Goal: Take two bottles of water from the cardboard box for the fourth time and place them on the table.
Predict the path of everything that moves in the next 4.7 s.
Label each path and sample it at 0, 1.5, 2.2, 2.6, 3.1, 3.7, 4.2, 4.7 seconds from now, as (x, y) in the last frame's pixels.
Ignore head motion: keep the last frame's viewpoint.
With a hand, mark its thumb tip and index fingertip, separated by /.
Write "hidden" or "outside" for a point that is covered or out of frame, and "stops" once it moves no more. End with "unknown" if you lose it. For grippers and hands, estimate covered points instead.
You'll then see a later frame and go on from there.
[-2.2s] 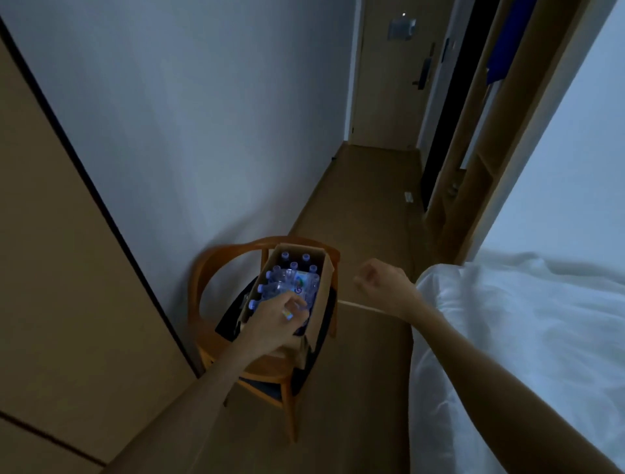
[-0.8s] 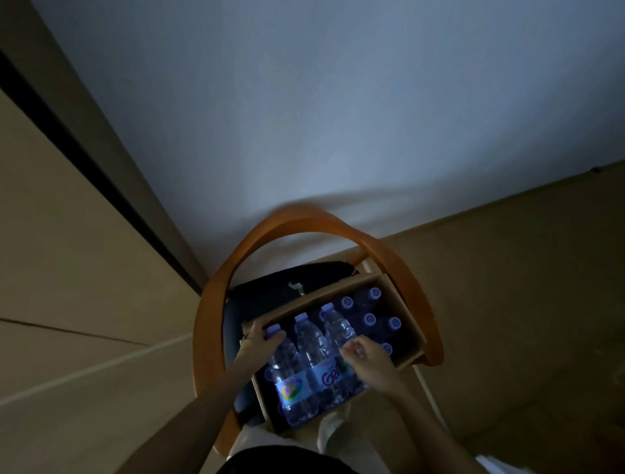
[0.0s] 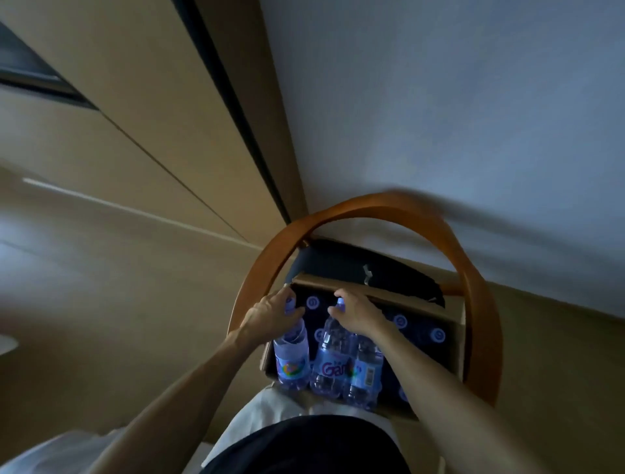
clear water bottle with blue label: (291, 352) outside outside outside outside outside outside outside
clear water bottle with blue label: (333, 356) (101, 308) outside outside outside outside outside outside
left hand: (303, 308)/(293, 301) outside unknown
right hand: (329, 306)/(336, 292) (12, 298)/(30, 295) outside outside outside outside outside outside

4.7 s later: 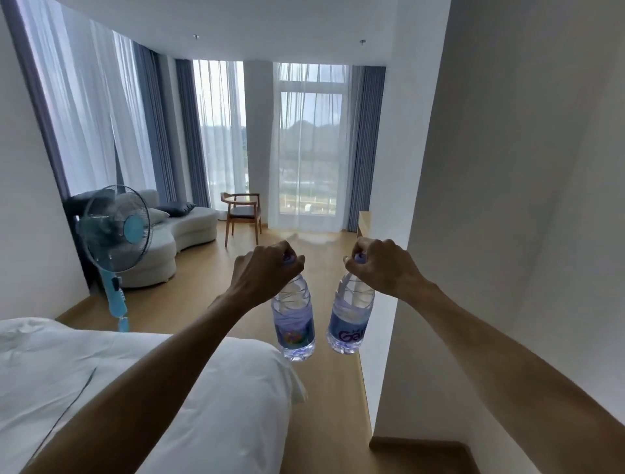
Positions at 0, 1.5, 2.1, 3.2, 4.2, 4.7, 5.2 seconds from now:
clear water bottle with blue label: (293, 313) (293, 205) (296, 193) (323, 183) (368, 192) (384, 198) (388, 201)
clear water bottle with blue label: (351, 309) (316, 202) (315, 192) (335, 182) (375, 192) (386, 195) (389, 198)
left hand: (301, 258)/(290, 257) (295, 184)/(290, 188) (298, 177)/(295, 179) (326, 172)/(324, 174) (372, 187)/(371, 188) (388, 195)/(388, 195) (390, 199)/(393, 199)
right hand: (344, 257)/(355, 259) (314, 185)/(318, 187) (313, 178)/(316, 181) (339, 175)/(340, 177) (382, 191)/(382, 191) (392, 195)/(393, 196) (393, 199)/(395, 199)

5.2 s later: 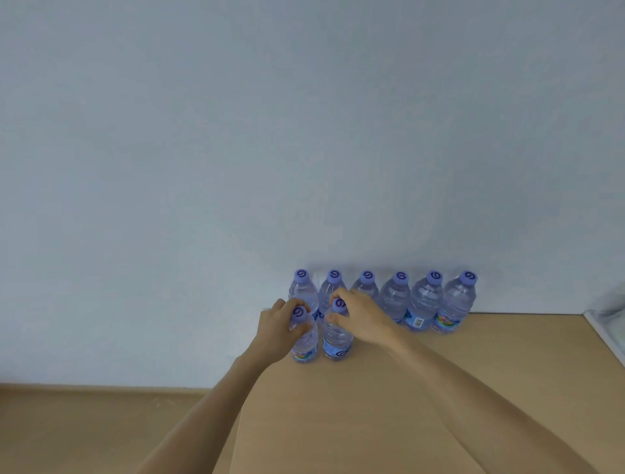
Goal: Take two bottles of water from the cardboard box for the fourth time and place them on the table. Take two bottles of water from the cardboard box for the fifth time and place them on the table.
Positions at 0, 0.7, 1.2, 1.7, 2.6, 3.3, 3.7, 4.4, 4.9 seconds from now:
left hand: (308, 323)/(305, 310) (307, 320)/(309, 303) (300, 299)/(298, 289) (486, 272)/(497, 263) unknown
right hand: (326, 313)/(332, 305) (330, 312)/(332, 305) (351, 310)/(358, 301) (556, 343)/(565, 340) unknown

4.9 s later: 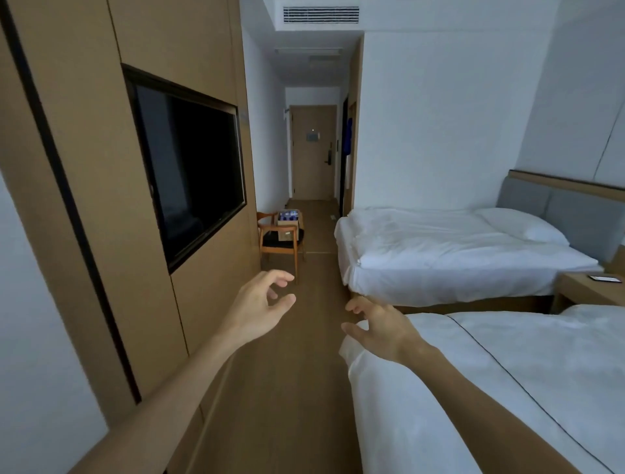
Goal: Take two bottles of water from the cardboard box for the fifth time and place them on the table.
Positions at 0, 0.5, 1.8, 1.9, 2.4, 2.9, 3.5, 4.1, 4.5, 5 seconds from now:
left hand: (293, 296)/(295, 277) (306, 232)/(306, 223) (308, 188)/(308, 184) (308, 186)/(309, 183) (305, 186)/(305, 184) (301, 182)/(301, 181) (301, 185)/(301, 184) (288, 198)/(288, 198) (285, 206)/(285, 206) (285, 210)/(280, 213)
right hand: (341, 323)/(345, 308) (336, 248)/(336, 242) (325, 199)/(326, 197) (325, 196)/(325, 194) (321, 195)/(321, 194) (314, 189)/(315, 188) (311, 189)/(311, 189) (300, 197)/(299, 198) (295, 204)/(295, 205) (291, 206)/(291, 208)

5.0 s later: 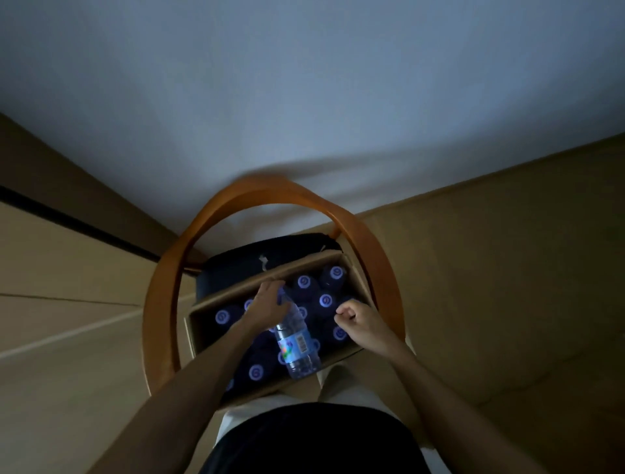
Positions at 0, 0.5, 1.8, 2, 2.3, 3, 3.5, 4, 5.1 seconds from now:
clear water bottle with blue label: (294, 339) (290, 342) (212, 381) (90, 455) outside hidden hidden hidden hidden
clear water bottle with blue label: (339, 334) (343, 334) (283, 334) (180, 375) outside hidden hidden hidden hidden
left hand: (288, 302)/(281, 282) (276, 300)/(264, 297) (167, 379)/(171, 395) outside unknown
right hand: (336, 316)/(338, 315) (342, 330)/(339, 323) (265, 334)/(263, 324) (148, 376)/(151, 360) outside unknown

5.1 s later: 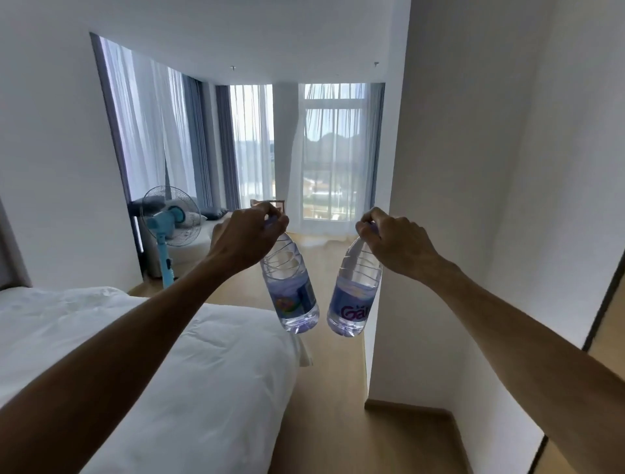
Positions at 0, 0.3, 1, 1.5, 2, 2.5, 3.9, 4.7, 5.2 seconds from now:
clear water bottle with blue label: (289, 282) (294, 242) (305, 206) (300, 194) (300, 186) (310, 184) (351, 183) (387, 193) (397, 200)
clear water bottle with blue label: (355, 286) (337, 245) (331, 206) (320, 196) (316, 188) (324, 186) (362, 186) (394, 197) (400, 201)
left hand: (285, 216)/(277, 214) (293, 196)/(288, 197) (304, 180)/(300, 180) (299, 174)/(296, 175) (300, 170)/(298, 172) (309, 171)/(308, 172) (354, 175)/(353, 176) (392, 189)/(391, 189) (402, 197)/(402, 198)
right hand: (361, 221)/(363, 224) (339, 199)/(342, 203) (330, 180)/(331, 181) (320, 176)/(321, 177) (318, 172)/(319, 174) (325, 172)/(326, 174) (366, 178)/(367, 180) (400, 191)/(400, 193) (405, 198)/(405, 199)

